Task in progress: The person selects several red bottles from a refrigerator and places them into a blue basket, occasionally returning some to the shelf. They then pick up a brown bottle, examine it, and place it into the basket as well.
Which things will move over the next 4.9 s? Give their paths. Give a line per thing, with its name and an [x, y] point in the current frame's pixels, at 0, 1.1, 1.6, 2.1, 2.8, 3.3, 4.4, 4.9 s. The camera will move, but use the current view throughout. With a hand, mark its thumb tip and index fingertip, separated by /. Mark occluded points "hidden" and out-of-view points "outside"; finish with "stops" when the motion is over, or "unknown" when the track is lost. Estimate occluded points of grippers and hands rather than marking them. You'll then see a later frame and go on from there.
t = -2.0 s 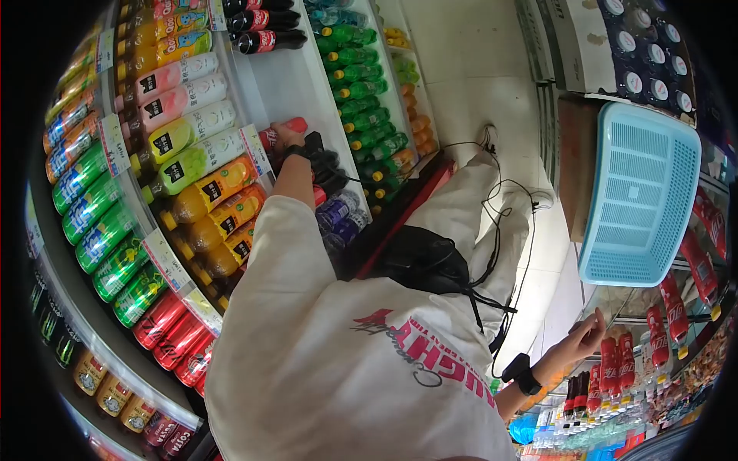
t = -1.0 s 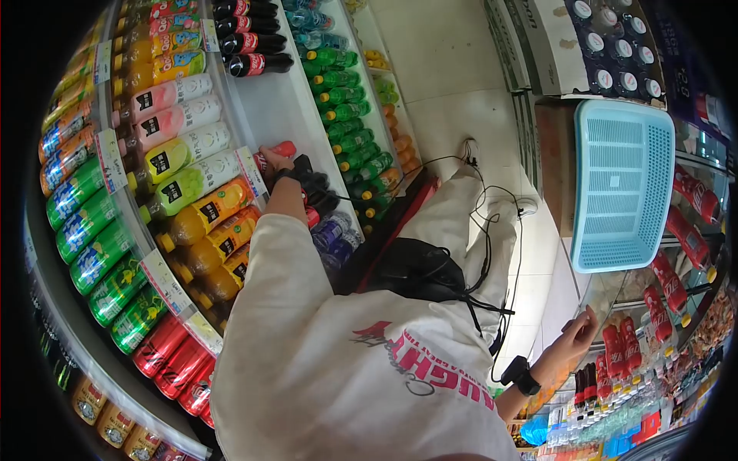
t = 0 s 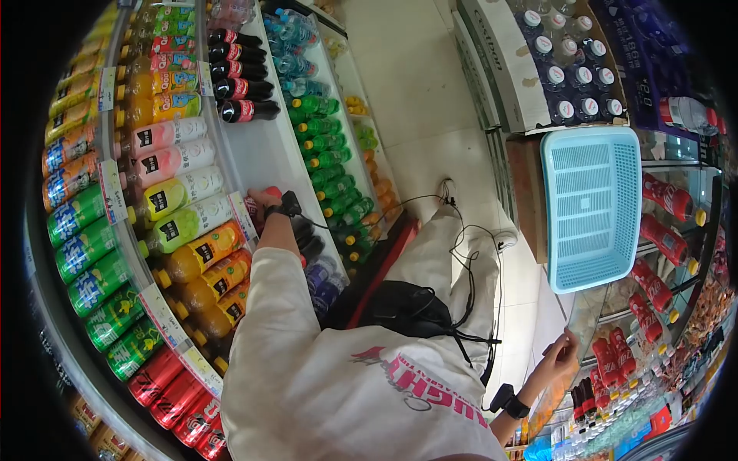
red cola bottle with yellow cap: [255, 202] [267, 199] [280, 170] [376, 148] [606, 459] outside outside outside
left hand: [251, 187]/[258, 201] [256, 188]/[263, 192] [275, 154]/[294, 167] [375, 125]/[385, 138] [580, 452]/[601, 430] outside [571, 460]/[595, 449] outside
right hand: [565, 336]/[565, 330] [564, 341]/[565, 334] [573, 359]/[573, 355] [593, 369]/[596, 361] outside unknown

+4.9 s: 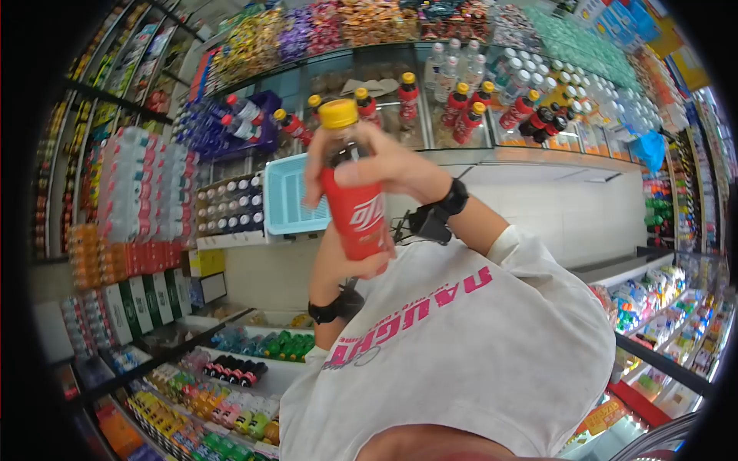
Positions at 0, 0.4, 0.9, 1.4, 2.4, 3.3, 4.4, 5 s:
red cola bottle with yellow cap: [355, 196] [353, 186] [345, 199] [391, 184] [506, 122] [494, 118] [465, 137] [465, 137]
left hand: [385, 259]/[379, 226] [355, 226]/[320, 178] [321, 199]/[309, 175] [390, 193]/[381, 169] [400, 170]/[399, 156] [367, 202]/[362, 191] [261, 341]/[265, 339] [244, 367]/[247, 361]
right hand: [335, 175]/[316, 167] [345, 211]/[341, 177] [367, 233]/[354, 193] [400, 222]/[388, 175] [494, 137]/[506, 120] [481, 128]/[498, 116] [318, 262]/[320, 255] [230, 311]/[231, 311]

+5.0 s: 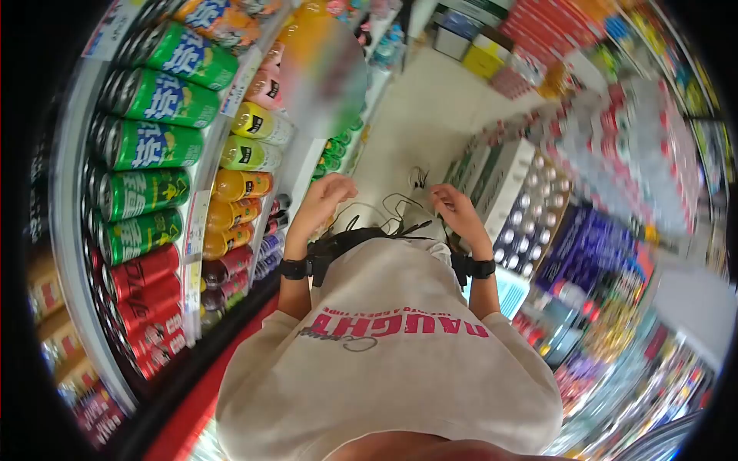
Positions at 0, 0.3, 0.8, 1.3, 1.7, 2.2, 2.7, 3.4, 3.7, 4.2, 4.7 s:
red cola bottle with yellow cap: hidden hidden hidden hidden [260, 169] [250, 167] [257, 151] [362, 169] [393, 215] [502, 249] [526, 261]
left hand: [348, 184]/[354, 186] [344, 169]/[348, 166] [286, 222]/[289, 217] [376, 236]/[375, 230] [455, 191]/[452, 188] [474, 166]/[471, 160] [483, 154]/[479, 151] [478, 224]/[472, 223] [458, 238]/[447, 252] [491, 275]/[478, 291] [534, 262]/[523, 301]
right hand: [435, 200]/[433, 192] [415, 118]/[411, 115] [319, 172]/[321, 175] [321, 141]/[322, 146] [300, 137]/[303, 135] [257, 175]/[248, 159] [262, 159]/[252, 150] [348, 181]/[362, 182] [403, 202]/[395, 209] [511, 196]/[491, 212] [491, 218]/[483, 234]

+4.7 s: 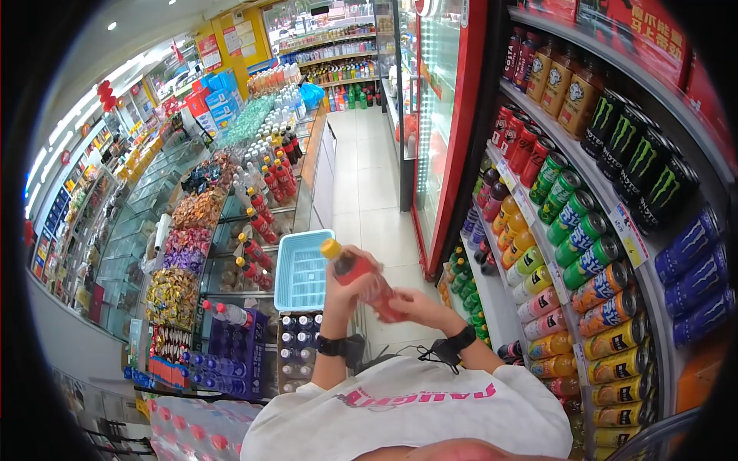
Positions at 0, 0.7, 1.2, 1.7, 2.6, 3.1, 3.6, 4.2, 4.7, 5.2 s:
red cola bottle with yellow cap: [364, 284] [372, 298] [372, 284] [412, 315] [470, 281] [456, 237] [422, 219] [348, 225] [306, 240] [291, 272]
left hand: [374, 276]/[365, 256] [364, 276]/[364, 259] [387, 292]/[374, 277] [422, 342]/[414, 312] [453, 322]/[451, 312] [451, 275]/[443, 268] [411, 216]/[402, 196] [321, 197]/[322, 197] [299, 226]/[287, 226] [284, 263]/[274, 264]
right hand: [388, 303]/[379, 299] [379, 336]/[371, 316] [385, 317]/[385, 292] [418, 281]/[418, 282] [478, 246]/[481, 259] [463, 220]/[468, 216] [410, 230]/[419, 210] [367, 256]/[359, 241] [385, 250]/[380, 243] [404, 241]/[401, 240]

